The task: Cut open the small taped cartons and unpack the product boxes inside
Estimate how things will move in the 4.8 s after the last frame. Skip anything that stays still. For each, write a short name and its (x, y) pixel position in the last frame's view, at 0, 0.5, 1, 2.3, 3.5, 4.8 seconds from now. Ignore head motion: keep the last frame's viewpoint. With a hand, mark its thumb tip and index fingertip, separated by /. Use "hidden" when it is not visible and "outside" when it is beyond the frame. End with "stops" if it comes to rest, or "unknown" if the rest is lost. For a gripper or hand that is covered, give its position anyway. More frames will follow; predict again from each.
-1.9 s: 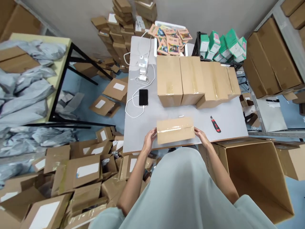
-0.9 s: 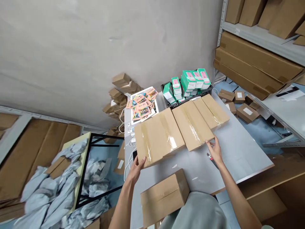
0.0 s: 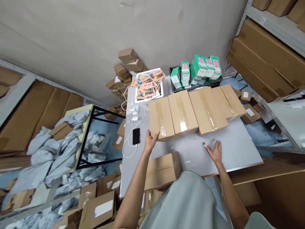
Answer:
small taped cardboard carton: (161, 170) (162, 168) (165, 164) (163, 166) (167, 167) (168, 168)
red and black utility knife: (207, 148) (211, 150) (191, 157) (150, 174) (146, 180) (162, 173)
left hand: (159, 130)/(152, 127) (148, 160)/(141, 152) (149, 182)/(146, 164) (142, 185)/(147, 166) (142, 185)/(145, 170) (143, 186)/(145, 171)
right hand: (206, 144)/(216, 139) (210, 153)/(213, 149) (191, 160)/(194, 154) (149, 178)/(157, 171) (148, 182)/(156, 180) (168, 173)/(172, 173)

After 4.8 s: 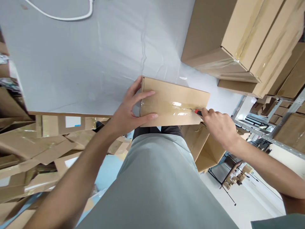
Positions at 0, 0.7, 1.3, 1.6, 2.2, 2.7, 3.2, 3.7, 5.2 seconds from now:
small taped cardboard carton: (174, 103) (167, 103) (181, 111) (200, 111) (210, 117) (211, 118) (210, 119) (209, 120) (200, 115)
red and black utility knife: (199, 113) (221, 114) (218, 115) (230, 116) (214, 134) (197, 133) (192, 134) (228, 137) (209, 129)
left hand: (156, 117)/(154, 94) (154, 113)/(147, 88) (147, 112)/(135, 85) (175, 108)/(173, 93) (192, 109)/(194, 100) (199, 110)/(194, 99) (199, 109)/(193, 100) (199, 111)/(198, 99) (218, 115)/(222, 105)
right hand: (210, 117)/(205, 116) (220, 115)/(220, 117) (213, 115)/(206, 115) (225, 118)/(221, 123) (216, 141)/(212, 127) (200, 142)/(197, 125) (194, 145)/(192, 134) (227, 142)/(224, 132) (210, 134)/(210, 124)

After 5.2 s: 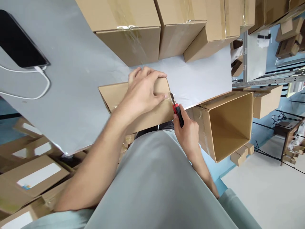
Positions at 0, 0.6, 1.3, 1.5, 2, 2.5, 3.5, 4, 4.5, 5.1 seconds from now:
small taped cardboard carton: (141, 105) (138, 105) (139, 105) (139, 103) (138, 105) (142, 106) (151, 103) (147, 104) (149, 107) (131, 113)
red and black utility knife: (177, 111) (175, 112) (179, 124) (174, 116) (174, 114) (178, 122) (181, 105) (179, 101) (204, 108) (171, 94)
left hand: (166, 94)/(167, 80) (172, 93)/(169, 79) (166, 96)/(170, 79) (165, 94)/(169, 79) (167, 94)/(168, 79) (170, 97)/(172, 83) (171, 92)/(165, 76) (172, 91)/(167, 74) (152, 102)/(142, 80) (94, 129)/(83, 129)
right hand: (177, 116)/(179, 105) (175, 118)/(179, 106) (178, 129)/(180, 116) (173, 121)/(176, 109) (175, 118)/(177, 107) (180, 128)/(180, 118) (185, 114)/(181, 96) (185, 112)/(181, 96) (196, 111)/(196, 110) (163, 93)/(164, 93)

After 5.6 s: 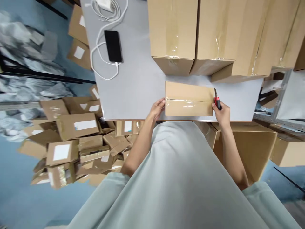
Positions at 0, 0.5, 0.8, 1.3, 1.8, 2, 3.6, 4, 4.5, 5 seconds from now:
small taped cardboard carton: (189, 99) (190, 102) (187, 101) (181, 101) (185, 102) (188, 102) (190, 97) (190, 99) (187, 101) (183, 103)
red and black utility knife: (217, 101) (221, 98) (186, 107) (182, 105) (191, 104) (213, 105) (219, 100) (217, 106) (184, 120) (180, 121)
left hand: (168, 100)/(166, 99) (170, 106)/(167, 94) (174, 108)/(172, 97) stops
right hand: (212, 103)/(211, 104) (214, 100)/(216, 98) (183, 109)/(189, 109) (180, 108)/(186, 106) (197, 105)/(195, 105) (217, 106)/(217, 105) (207, 100)/(214, 99) (208, 106)/(213, 104) (184, 126)/(183, 113) (178, 128)/(182, 113)

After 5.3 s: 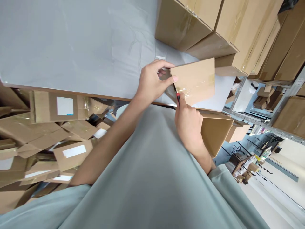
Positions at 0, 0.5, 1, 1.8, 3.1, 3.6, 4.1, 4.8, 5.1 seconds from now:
small taped cardboard carton: (192, 83) (193, 83) (186, 87) (182, 91) (186, 90) (187, 92) (183, 93) (174, 92) (158, 86)
red and black utility knife: (178, 97) (188, 115) (206, 102) (199, 105) (196, 105) (197, 106) (196, 105) (200, 101) (194, 100)
left hand: (177, 77)/(177, 69) (181, 77)/(176, 68) (172, 74)/(167, 62) (205, 87)/(207, 84) (206, 86)/(207, 85) (205, 89)/(206, 86) (203, 88)/(205, 86) (166, 89)/(145, 66) (130, 73)/(114, 62)
right hand: (180, 109)/(183, 93) (193, 118)/(191, 110) (204, 99)/(204, 107) (199, 107)/(197, 108) (201, 111)/(201, 105) (203, 114)/(202, 105) (200, 117)/(199, 108) (202, 99)/(198, 101) (197, 95)/(196, 97)

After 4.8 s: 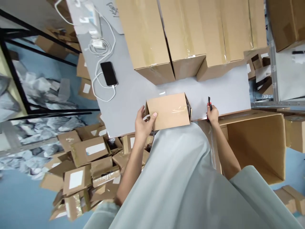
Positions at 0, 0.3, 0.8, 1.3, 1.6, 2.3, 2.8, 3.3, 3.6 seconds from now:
small taped cardboard carton: (168, 112) (158, 112) (155, 109) (171, 108) (170, 106) (168, 102) (169, 108) (172, 108) (176, 107)
red and black utility knife: (209, 107) (204, 107) (200, 115) stops
left hand: (156, 114)/(143, 105) (133, 114)/(130, 111) (129, 114)/(131, 114) unknown
right hand: (208, 104)/(207, 107) (203, 102)/(204, 104) (175, 104)/(173, 103) (189, 105)/(191, 99) (187, 102)/(185, 95) (184, 82)/(183, 81) (182, 79)/(180, 79) (181, 113)/(180, 111) (193, 111)/(189, 111)

